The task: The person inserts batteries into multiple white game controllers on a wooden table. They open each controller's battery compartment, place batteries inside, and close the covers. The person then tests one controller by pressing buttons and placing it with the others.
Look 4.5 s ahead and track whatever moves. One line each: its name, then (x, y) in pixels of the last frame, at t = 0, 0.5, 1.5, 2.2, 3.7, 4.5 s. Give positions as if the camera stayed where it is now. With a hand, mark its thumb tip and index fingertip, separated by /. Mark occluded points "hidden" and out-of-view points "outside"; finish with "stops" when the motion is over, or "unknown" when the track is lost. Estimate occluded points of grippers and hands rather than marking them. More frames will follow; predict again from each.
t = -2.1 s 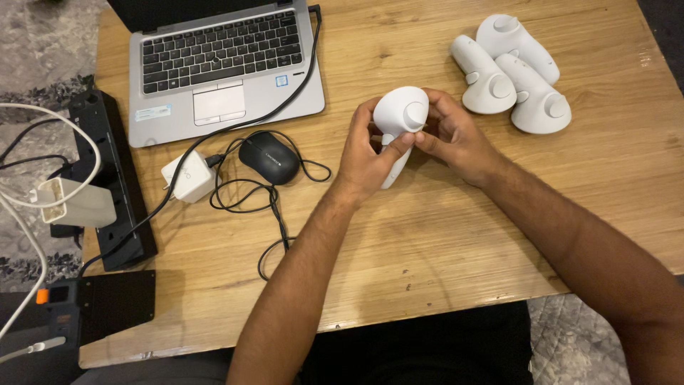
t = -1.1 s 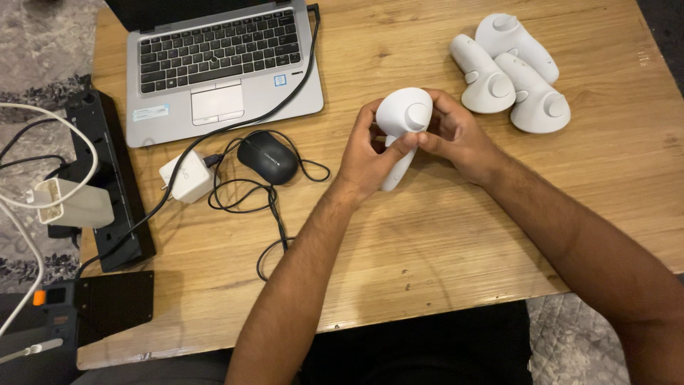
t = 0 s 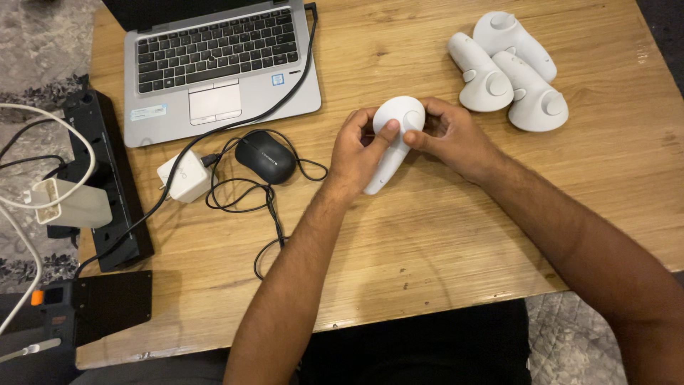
left hand: (397, 123)/(391, 117) (395, 121)/(392, 108) (394, 124)/(390, 111) (397, 125)/(392, 114) (397, 126)/(392, 111) (405, 133)/(393, 95)
right hand: (405, 137)/(399, 114) (402, 136)/(400, 103) (401, 138)/(420, 100) (402, 137)/(416, 102) (402, 136)/(419, 98) (408, 127)/(420, 96)

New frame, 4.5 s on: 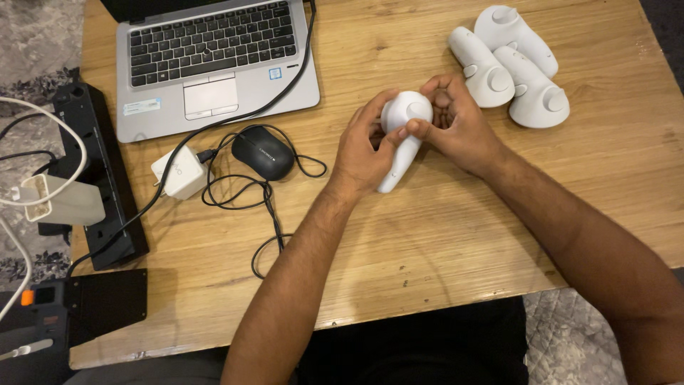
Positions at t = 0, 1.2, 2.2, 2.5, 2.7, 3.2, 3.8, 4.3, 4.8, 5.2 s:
white VR controller: (405, 133) (413, 121) (411, 122) (411, 117) (407, 114) (405, 115) (398, 112) (396, 111) (395, 105) (393, 105)
left hand: (407, 130)/(395, 90) (427, 149)/(401, 92) (421, 158)/(402, 95) (411, 153)/(398, 104) (402, 146)/(381, 104) (394, 139)/(377, 109) (385, 131)/(360, 92) (382, 122)/(374, 86) (397, 132)/(396, 97) (397, 139)/(401, 106)
right hand: (411, 123)/(423, 92) (413, 117)/(427, 89) (413, 117)/(425, 85) (412, 114)/(422, 79) (412, 118)/(422, 82) (408, 119)/(424, 83) (406, 127)/(425, 90) (403, 140)/(430, 106) (402, 143)/(433, 107) (400, 145)/(434, 118)

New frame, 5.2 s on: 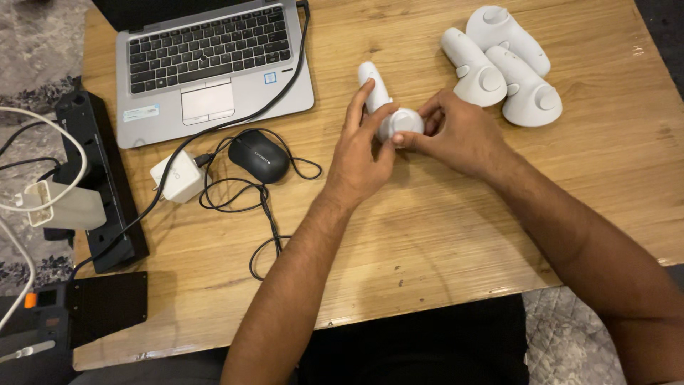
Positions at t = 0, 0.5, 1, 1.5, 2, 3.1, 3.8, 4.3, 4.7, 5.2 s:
white VR controller: (387, 107) (387, 109) (388, 109) (386, 108) (387, 108) (388, 108) (385, 119) (382, 114) (378, 108) (372, 104)
white VR controller: (473, 68) (473, 68) (467, 67) (447, 72) (433, 75) (431, 76) (432, 73) (427, 71) (422, 66) (401, 55)
left hand: (391, 141)/(395, 108) (396, 142)/(396, 103) (399, 142)/(394, 103) (399, 141)/(392, 102) (399, 141)/(392, 101) (402, 140)/(394, 102) (412, 151)/(390, 117) (404, 142)/(385, 106) (404, 137)/(381, 101) (399, 132)/(374, 97)
right hand: (394, 146)/(428, 119) (461, 79)/(471, 65) (464, 79)/(482, 68) (439, 86)/(457, 67) (426, 96)/(444, 64) (447, 95)/(457, 55) (464, 87)/(453, 64) (444, 86)/(440, 61) (416, 106)/(436, 66) (397, 88)/(421, 49)

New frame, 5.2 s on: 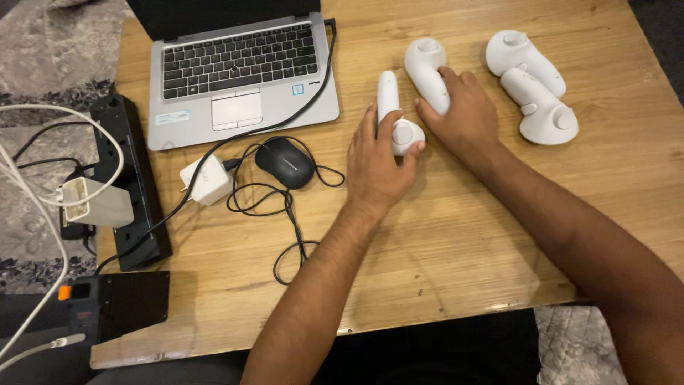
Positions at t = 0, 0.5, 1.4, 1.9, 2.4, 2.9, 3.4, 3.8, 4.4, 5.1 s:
white VR controller: (426, 73) (403, 43) stops
white VR controller: (539, 108) (539, 108) (539, 108) (539, 108) (539, 108) (539, 108) (539, 108) (539, 108) (513, 81) (472, 99)
right hand: (418, 104)/(442, 68) (394, 68)/(422, 47) (394, 66)/(419, 48) (391, 67)/(417, 57) (406, 57)/(424, 65) (410, 92)/(417, 97) (411, 106)/(417, 104) (454, 90)/(463, 74) (500, 94)/(526, 69) (456, 97)/(467, 83)

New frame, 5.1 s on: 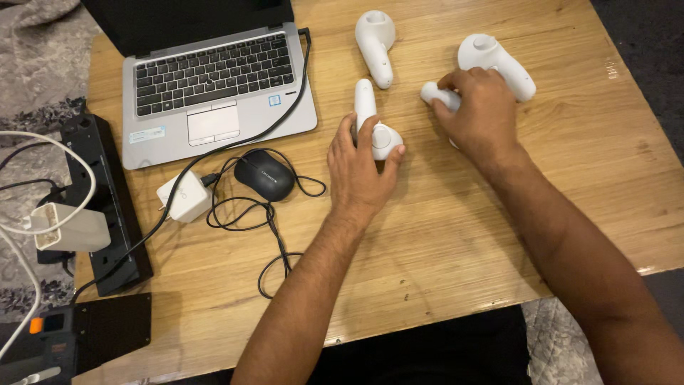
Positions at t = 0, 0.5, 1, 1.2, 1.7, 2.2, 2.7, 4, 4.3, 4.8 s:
white VR controller: (449, 104) (453, 112) (437, 103) (438, 99) (436, 96) (420, 93) (415, 87) (410, 80) stops
right hand: (434, 101)/(445, 87) (445, 128)/(450, 94) (433, 108)/(448, 81) (436, 104)/(449, 86) (428, 118)/(449, 72) (412, 114)/(431, 74) (415, 110)/(427, 71) (406, 107)/(422, 67) (423, 116)/(423, 67) (425, 114)/(422, 65)

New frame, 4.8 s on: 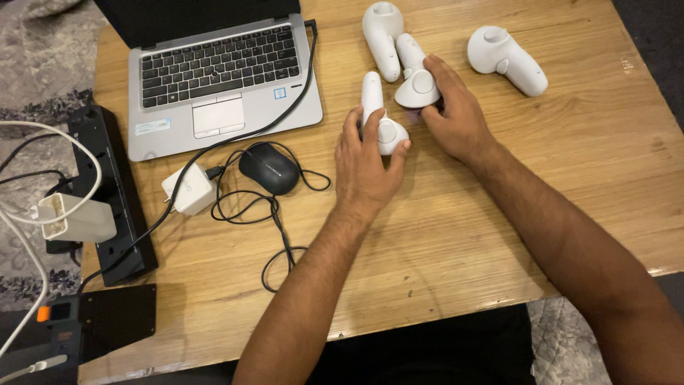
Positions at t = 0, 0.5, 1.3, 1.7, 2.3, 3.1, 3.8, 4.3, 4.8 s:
white VR controller: (379, 118) (379, 118) (449, 165) (470, 172) (490, 114) (475, 67) (476, 66) (475, 63) (476, 60)
white VR controller: (508, 58) (508, 58) (507, 58) (511, 58) (520, 56) (519, 44) (498, 26) (477, 18) (474, 19)
left hand: (406, 145)/(379, 109) (407, 152)/(381, 112) (473, 204)/(452, 165) (477, 209)/(476, 165) (518, 145)/(489, 101) (506, 93)/(470, 61) (506, 90)/(470, 58) (505, 89)/(469, 56) (504, 87)/(470, 51)
right hand: (430, 108)/(428, 58) (442, 102)/(442, 53) (520, 79)/(533, 58) (517, 77)/(537, 58) (528, 78)/(549, 60) (518, 72)/(546, 64) (498, 58)/(515, 37) (486, 42)/(497, 24) (485, 49)/(493, 29)

